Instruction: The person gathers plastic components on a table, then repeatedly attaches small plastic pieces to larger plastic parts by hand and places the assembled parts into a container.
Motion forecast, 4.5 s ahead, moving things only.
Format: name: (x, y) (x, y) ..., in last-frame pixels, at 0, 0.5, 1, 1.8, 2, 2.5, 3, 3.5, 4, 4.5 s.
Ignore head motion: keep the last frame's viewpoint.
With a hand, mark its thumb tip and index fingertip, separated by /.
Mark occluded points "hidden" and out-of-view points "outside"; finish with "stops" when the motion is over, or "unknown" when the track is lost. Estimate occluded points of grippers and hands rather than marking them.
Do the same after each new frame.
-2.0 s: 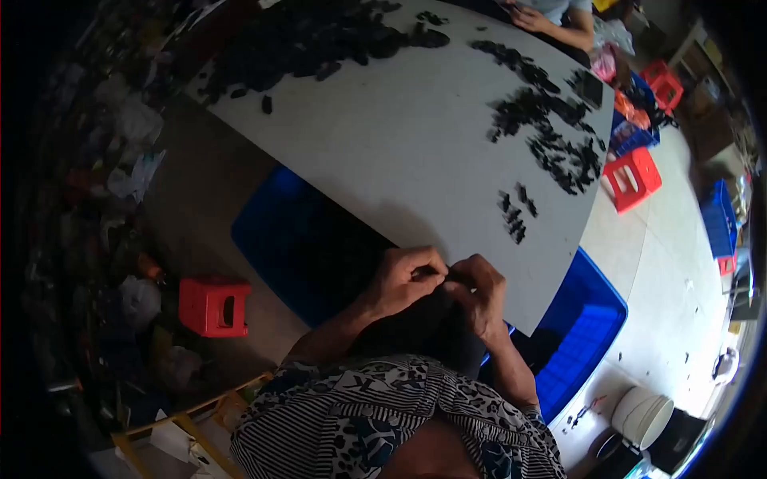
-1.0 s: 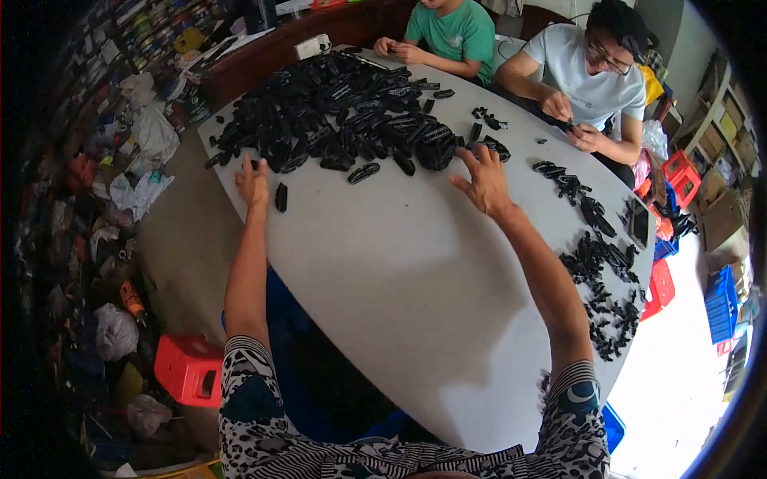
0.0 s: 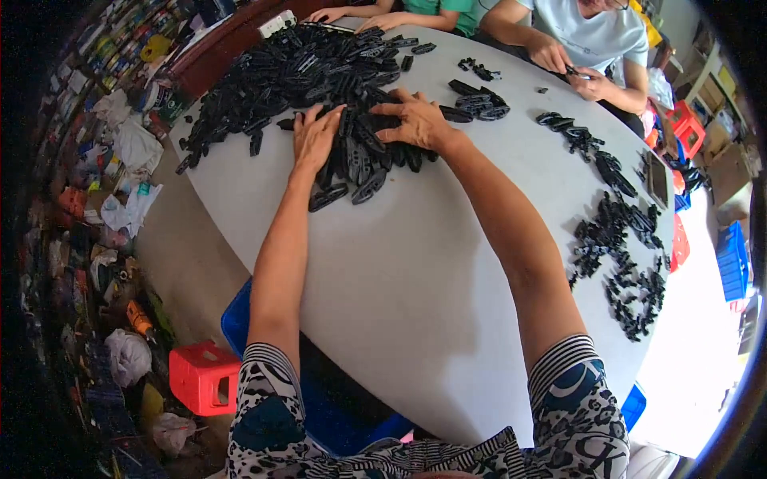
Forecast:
bunch of long black plastic parts: (363, 144) (426, 213) (471, 287) (501, 324) (503, 330) (529, 336) stops
long black plastic part: hidden hidden hidden hidden hidden (494, 404) (502, 423) (513, 426) (515, 416) (507, 412)
left hand: (331, 115)/(338, 105) (399, 167)/(412, 157) (461, 234)/(464, 219) (498, 267)/(506, 254) (497, 274)/(509, 262) (484, 415)/(489, 406) (500, 430)/(501, 420) (509, 434)/(508, 424) (509, 422)/(514, 412) (500, 417)/(507, 407)
right hand: (378, 142)/(373, 111) (447, 217)/(438, 176) (498, 293)/(492, 245) (528, 354)/(544, 298) (529, 365)/(551, 314) (562, 425)/(567, 418) (544, 437)/(556, 425) (507, 470)/(514, 461) (529, 452)/(537, 443) (524, 462)/(544, 446)

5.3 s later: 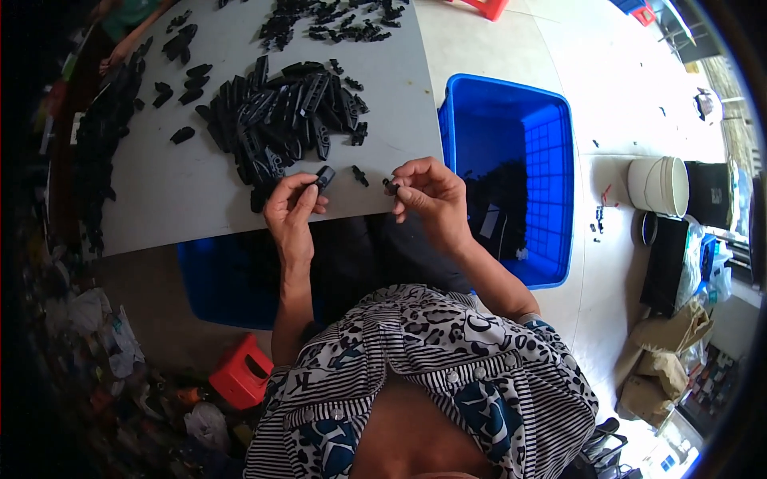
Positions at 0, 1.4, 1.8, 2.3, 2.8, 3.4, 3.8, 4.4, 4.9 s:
long black plastic part: (319, 182) (335, 203) (337, 203) (345, 216) (350, 215) (338, 264) hidden hidden hidden
small black plastic clip: (391, 186) (363, 197) (359, 209) (357, 211) (358, 212) (343, 260) hidden hidden hidden
long black plastic part: (258, 200) (258, 200) (258, 200) (258, 200) (258, 200) (258, 200) (258, 200) (261, 187) (285, 198)
small black plastic clip: (360, 176) (360, 176) (360, 176) (360, 176) (360, 176) (360, 176) (360, 176) (365, 178) (361, 193)
left hand: (313, 186)/(313, 177) (347, 210)/(344, 189) (337, 206)/(346, 187) (327, 195)/(348, 198) (337, 206)/(351, 207) (332, 272)/(333, 268) (294, 275)/(293, 265) (279, 179)/(263, 178) (289, 196)/(270, 177)
right hand: (399, 191)/(398, 179) (376, 192)/(375, 193) (371, 206)/(370, 201) (360, 214)/(370, 206) (366, 214)/(373, 208) (348, 271)/(349, 254) (336, 272)/(335, 260) (374, 183)/(380, 179) (373, 201)/(369, 190)

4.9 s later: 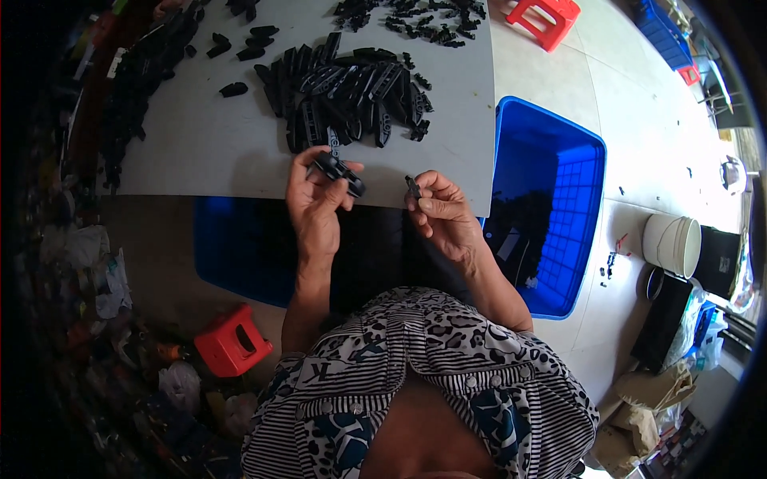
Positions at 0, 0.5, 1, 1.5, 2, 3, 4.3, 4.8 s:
long black plastic part: (339, 174) (370, 186) (369, 195) (368, 211) (340, 245) hidden hidden hidden
small black plastic clip: (412, 187) (403, 190) (388, 194) (386, 210) (352, 244) hidden hidden hidden
long black plastic part: hidden (329, 149) (329, 149) (329, 149) (329, 149) (339, 167) (365, 186) (361, 201)
small black plastic clip: hidden hidden hidden hidden hidden (420, 158) (385, 189) (381, 201)
left hand: (340, 174)/(323, 151) (375, 190)/(365, 169) (379, 201)/(379, 188) (375, 210)/(379, 208) (331, 240)/(337, 238) (342, 170)/(339, 146) (375, 193)/(370, 177) (370, 200)/(370, 196)
right hand: (422, 197)/(418, 186) (413, 198)/(412, 191) (400, 205)/(402, 196) (398, 218)/(396, 207) (380, 218)/(379, 209) (421, 175)/(427, 172) (397, 196)/(397, 189) (394, 213)/(391, 201)

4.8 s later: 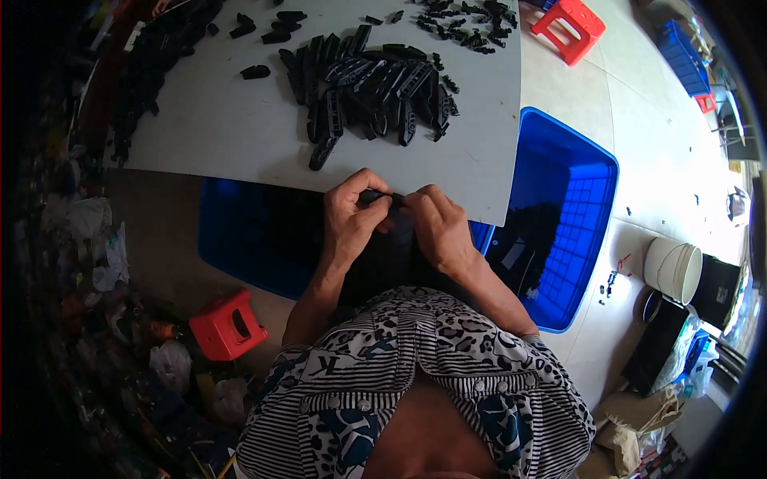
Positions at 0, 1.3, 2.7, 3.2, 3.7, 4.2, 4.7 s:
long black plastic part: (379, 198) (384, 216) hidden hidden hidden hidden hidden
small black plastic clip: (398, 200) (393, 215) hidden hidden hidden hidden hidden
long black plastic part: (322, 152) (322, 152) (349, 172) (384, 179) (394, 182) (385, 192) (388, 191)
left hand: (388, 198)/(388, 194) (380, 214)/(382, 212) (352, 183)/(345, 166) (380, 191)/(380, 172) (385, 187)/(387, 175) (390, 205)/(387, 186) (391, 200)/(397, 186)
right hand: (410, 213)/(409, 201) (393, 225)/(396, 207) (420, 187)/(420, 182) (415, 188)/(414, 180) (416, 185)/(417, 182) (405, 199)/(413, 193) (411, 201)/(418, 192)

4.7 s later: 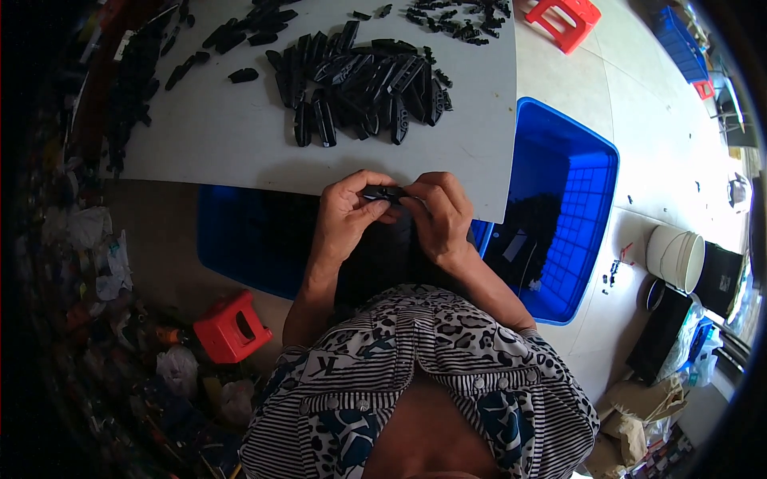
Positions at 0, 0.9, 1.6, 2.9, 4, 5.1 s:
long black plastic part: (382, 193) (374, 203) (337, 230) hidden hidden hidden
long black plastic part: hidden hidden hidden (393, 155) (390, 176) hidden
left hand: (387, 201)/(392, 186) (373, 201)/(380, 196) (327, 229)/(334, 220) (384, 163)/(386, 147) (397, 185)/(398, 170) (335, 146)/(314, 131)
right hand: (408, 201)/(414, 192) (399, 216)/(396, 197) (424, 166)/(428, 157) (431, 178)/(439, 169) (417, 188)/(422, 182) (462, 90)/(462, 82)

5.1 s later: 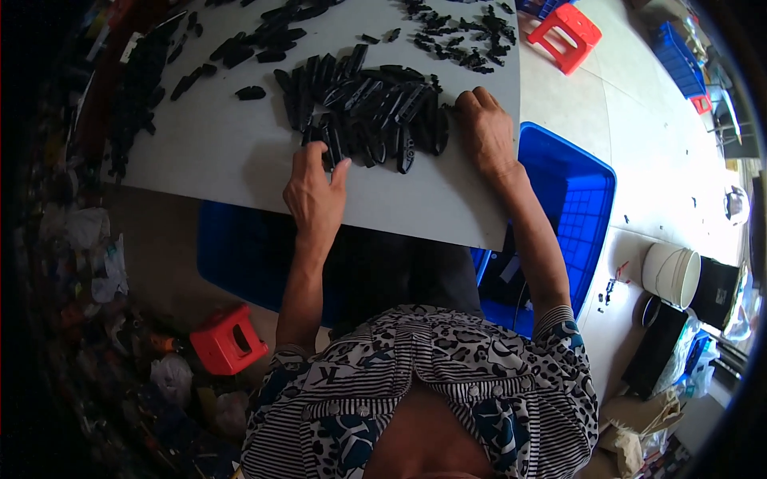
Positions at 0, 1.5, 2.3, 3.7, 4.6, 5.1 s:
long black plastic part: (332, 144) (394, 188) (385, 207) hidden hidden hidden
small black plastic clip: (452, 109) (406, 189) (398, 205) hidden hidden hidden
long black plastic part: (309, 137) (309, 137) (309, 137) (301, 143) (351, 185) (382, 191)
small black plastic clip: hidden hidden hidden hidden (451, 114) (438, 166)
left hand: (342, 167)/(323, 152) (394, 199)/(391, 174) (382, 206)/(388, 202) (311, 156)/(298, 144) (340, 183)/(342, 171) (384, 200)/(375, 176)
right hand: (462, 116)/(463, 109) (417, 196)/(421, 193) (401, 218)/(406, 205) (449, 81)/(452, 77) (452, 117)/(457, 115) (439, 171)/(440, 150)

